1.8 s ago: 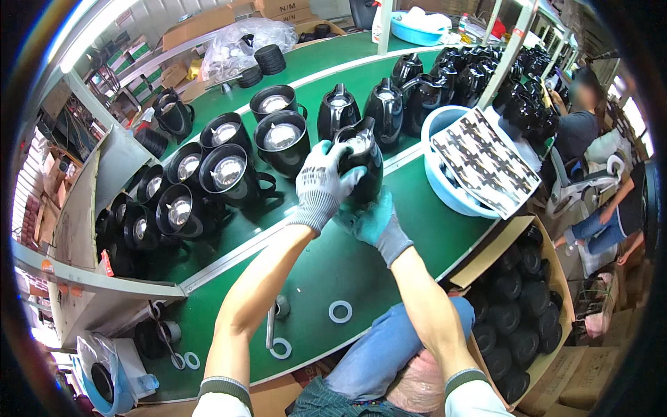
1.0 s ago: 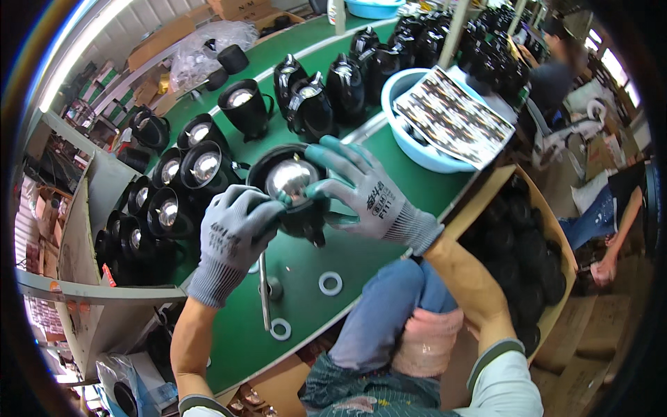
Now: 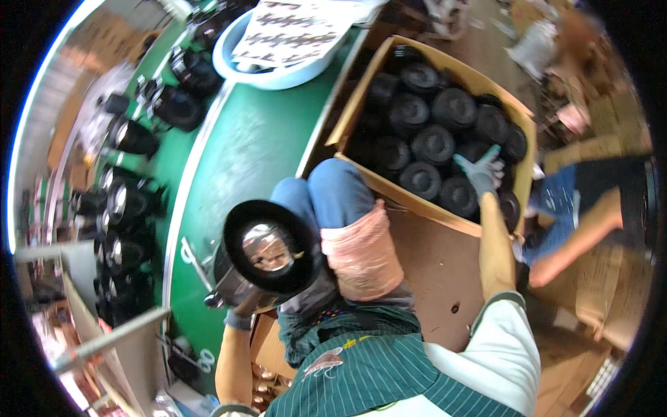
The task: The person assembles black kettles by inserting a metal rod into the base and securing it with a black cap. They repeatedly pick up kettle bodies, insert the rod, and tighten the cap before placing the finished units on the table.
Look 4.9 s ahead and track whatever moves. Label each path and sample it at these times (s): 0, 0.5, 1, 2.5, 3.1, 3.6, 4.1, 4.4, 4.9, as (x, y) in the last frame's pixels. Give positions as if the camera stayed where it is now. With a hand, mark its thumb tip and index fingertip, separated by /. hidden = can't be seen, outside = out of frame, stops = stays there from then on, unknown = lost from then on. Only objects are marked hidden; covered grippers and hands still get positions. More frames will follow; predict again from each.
black kettle: (261, 261) (263, 282) (279, 286) (289, 268) (297, 265) (306, 237) (335, 286) (331, 299) (341, 297)
metal T-handle wrench: (198, 266) (198, 266) (198, 266) (198, 266) (198, 266) (198, 266) (198, 267) (243, 255) (292, 274)
round black base cap: (474, 158) (288, 300) (288, 311) (305, 263) (318, 262) (337, 232) (293, 294) (286, 305) (295, 305)
left hand: (244, 273)/(254, 259) (247, 281)/(259, 266) (243, 293)/(243, 275) (218, 301)/(207, 285) (218, 298)/(213, 282) (254, 271)/(243, 253) (213, 274)/(191, 272) (243, 290)/(226, 253) (319, 315)/(275, 281)
right hand: (457, 159)/(500, 146) (329, 347)/(283, 266) (323, 347)/(293, 253) (309, 246)/(298, 222) (320, 268)/(312, 223) (345, 212)/(317, 196) (315, 305)/(308, 237) (330, 308)/(319, 230) (271, 215)/(258, 221)

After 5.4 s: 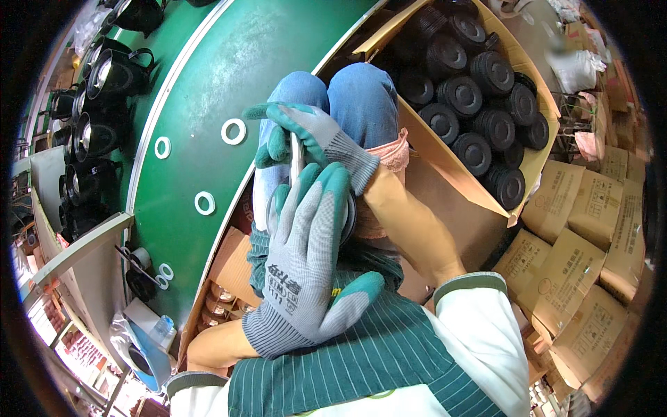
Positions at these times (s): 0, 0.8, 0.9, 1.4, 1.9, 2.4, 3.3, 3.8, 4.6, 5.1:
black kettle: (324, 222) (324, 222) (324, 222) (324, 222) (324, 222) (324, 222) (324, 222) (325, 220) (190, 33) (171, 8)
black kettle: (138, 13) (138, 13) (138, 13) (138, 13) (138, 13) (138, 13) (138, 13) (138, 13) (138, 13) outside
metal T-handle wrench: (297, 162) (298, 203) (290, 202) (286, 178) (289, 216) (303, 154) (311, 189) (231, 143) (180, 169) (180, 169)
round black base cap: (313, 208) (303, 218) (299, 218) (288, 191) (314, 212) (320, 205) (321, 222) (307, 204) (198, 8) hidden
left hand: (364, 282)/(333, 181) (258, 143)/(267, 106) (280, 134)/(300, 96) (347, 110)/(362, 71) (297, 188)/(270, 182) (318, 188)/(288, 156) (316, 239)/(304, 172) (246, 174)/(217, 124) (180, 65)/(148, 52) outside
right hand: (277, 110)/(257, 120) (373, 207)/(338, 196) (362, 289)/(335, 263) (284, 310)/(289, 275) (334, 191)/(327, 150) (302, 107)/(282, 118) (339, 131)/(321, 150) (321, 245)/(335, 171) (267, 17)/(251, 35) (238, 69)/(228, 81)

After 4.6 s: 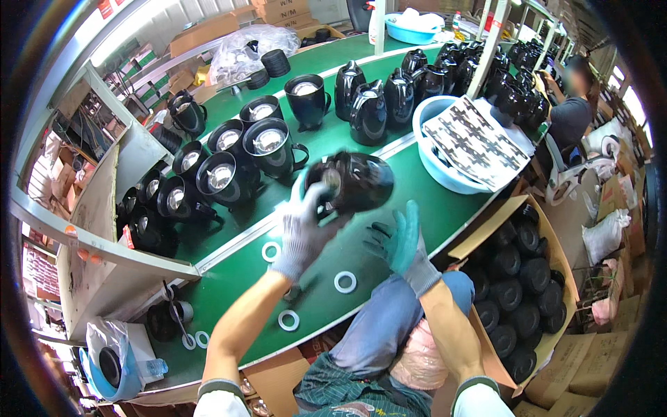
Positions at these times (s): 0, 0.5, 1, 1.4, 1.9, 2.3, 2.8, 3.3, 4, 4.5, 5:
black kettle: (349, 182) (336, 136) stops
black kettle: (306, 101) (310, 89) (298, 59) (367, 210) (398, 329) hidden hidden hidden (430, 359) (411, 366) (386, 367)
round black base cap: (521, 362) (521, 362) (521, 362) (521, 362) (521, 362) (521, 362) (530, 336) (439, 378) (451, 347) (451, 354) (444, 357)
left hand: (346, 217)/(329, 188) (305, 96)/(302, 86) (279, 78)/(280, 65) (295, 247)/(311, 220) (306, 305)/(312, 283) unknown
right hand: (413, 211)/(388, 212) (374, 239)/(356, 239) (371, 239)/(360, 230) (343, 266)/(343, 205) (416, 393)/(445, 367) (507, 335)/(537, 326) (499, 342)/(545, 304) outside/(440, 359) (450, 333)/(443, 297) (433, 386)/(454, 327) (415, 401)/(439, 328)

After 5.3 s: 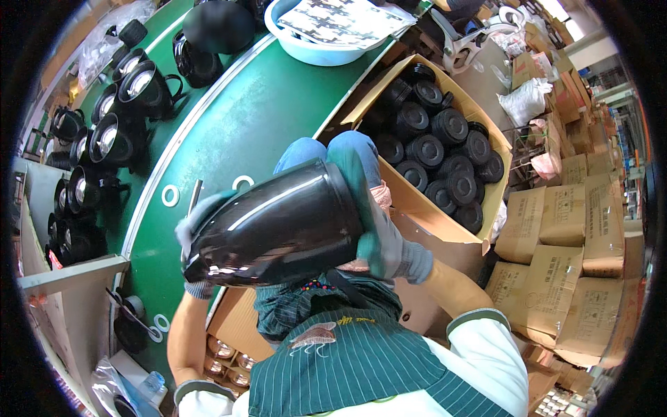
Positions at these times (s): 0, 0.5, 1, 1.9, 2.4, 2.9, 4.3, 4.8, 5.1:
black kettle: (276, 227) (338, 206) (277, 201) (330, 234) (328, 249) (328, 268) stops
metal T-handle wrench: (196, 198) (196, 198) (196, 198) (196, 198) (222, 180) (341, 207) (341, 216) (342, 233) (332, 208)
round black base cap: (351, 206) (405, 166) (324, 156) (340, 200) (337, 212) (348, 235) (324, 228) (345, 246) (344, 250)
left hand: (229, 219)/(226, 196) (298, 224)/(285, 194) (248, 237)/(263, 223) (243, 235)/(226, 210) (226, 207)/(215, 191) (339, 240)/(313, 197) (413, 180)/(407, 203) (350, 218)/(329, 212) (347, 244)/(308, 212)
right hand: (357, 250)/(340, 163) (410, 154)/(379, 137) (399, 182)/(370, 166) (360, 239)/(343, 170) (371, 243)/(335, 161) (365, 158)/(342, 154) (298, 308)/(306, 288) (408, 221)/(392, 192) (369, 214)/(344, 192)

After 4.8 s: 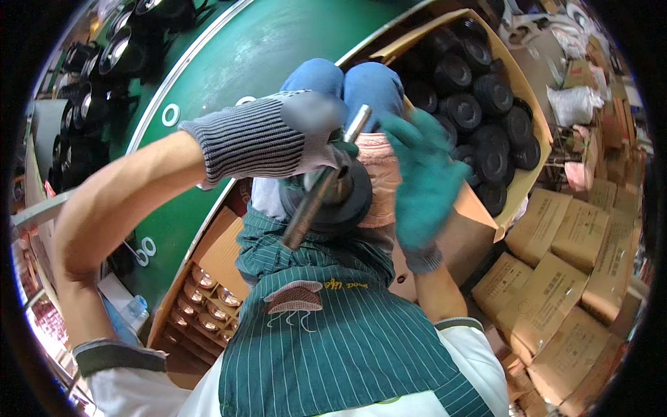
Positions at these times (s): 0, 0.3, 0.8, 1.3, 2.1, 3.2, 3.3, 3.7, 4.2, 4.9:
black kettle: (325, 224) (325, 224) (325, 224) (325, 224) (325, 224) (325, 224) (325, 224) (313, 211) (305, 220) outside
metal T-handle wrench: (327, 179) (323, 148) (333, 151) (331, 180) (339, 173) (326, 183) (331, 162) (166, 134) (156, 138) (156, 138)
round black base cap: (331, 196) (330, 198) (333, 186) (326, 204) (320, 193) (300, 189) (304, 185) (321, 181) (312, 258) hidden
left hand: (341, 161)/(319, 150) (335, 193)/(294, 148) (340, 200)/(307, 152) (326, 217)/(321, 163) (310, 201)/(345, 155) (318, 185)/(333, 160) (328, 187)/(338, 146) (167, 135)/(161, 132) (176, 160)/(147, 146) (227, 8)/outside
right hand: (416, 178)/(402, 136) (373, 159)/(345, 128) (348, 105)/(329, 102) (391, 144)/(363, 155) (404, 174)/(382, 191) (311, 286)/(315, 271) (328, 265)/(321, 245) (317, 236)/(333, 159) (325, 269)/(305, 284) outside/(244, 11)

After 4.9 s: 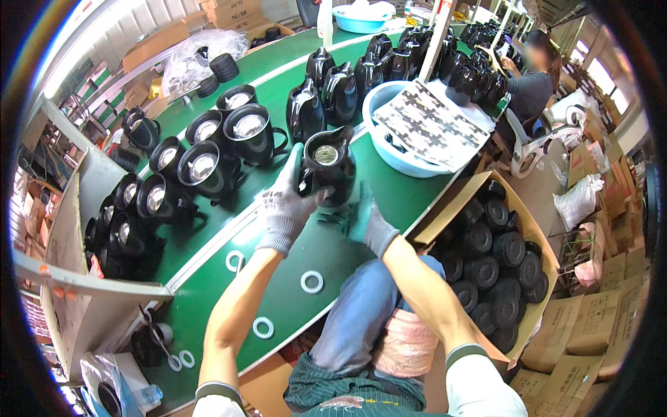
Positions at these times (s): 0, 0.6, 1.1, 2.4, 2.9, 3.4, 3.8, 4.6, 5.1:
black kettle: (328, 167) (321, 149) (320, 145) (463, 119) hidden hidden hidden hidden hidden
black kettle: (251, 133) (247, 131) (245, 147) (342, 329) (315, 315) (317, 324) (320, 351) (366, 333) (362, 351)
round black base cap: (480, 271) (480, 271) (480, 271) (480, 271) (478, 267) (384, 317) (375, 349) (409, 310) (423, 329)
left hand: (324, 192)/(298, 150) (256, 157)/(245, 131) (243, 182)/(242, 163) (311, 328)/(315, 310) (317, 323)/(320, 309) (333, 330)/(340, 317) (340, 353)/(350, 342) (318, 328)/(330, 312) (317, 348)/(325, 332)
right hand: (364, 179)/(327, 184) (337, 160)/(326, 170) (332, 165)/(318, 169) (391, 389)/(400, 370) (458, 234)/(485, 231) (411, 363)/(419, 314) (396, 397)/(392, 372) (426, 318)/(409, 293) (422, 312)/(397, 310)

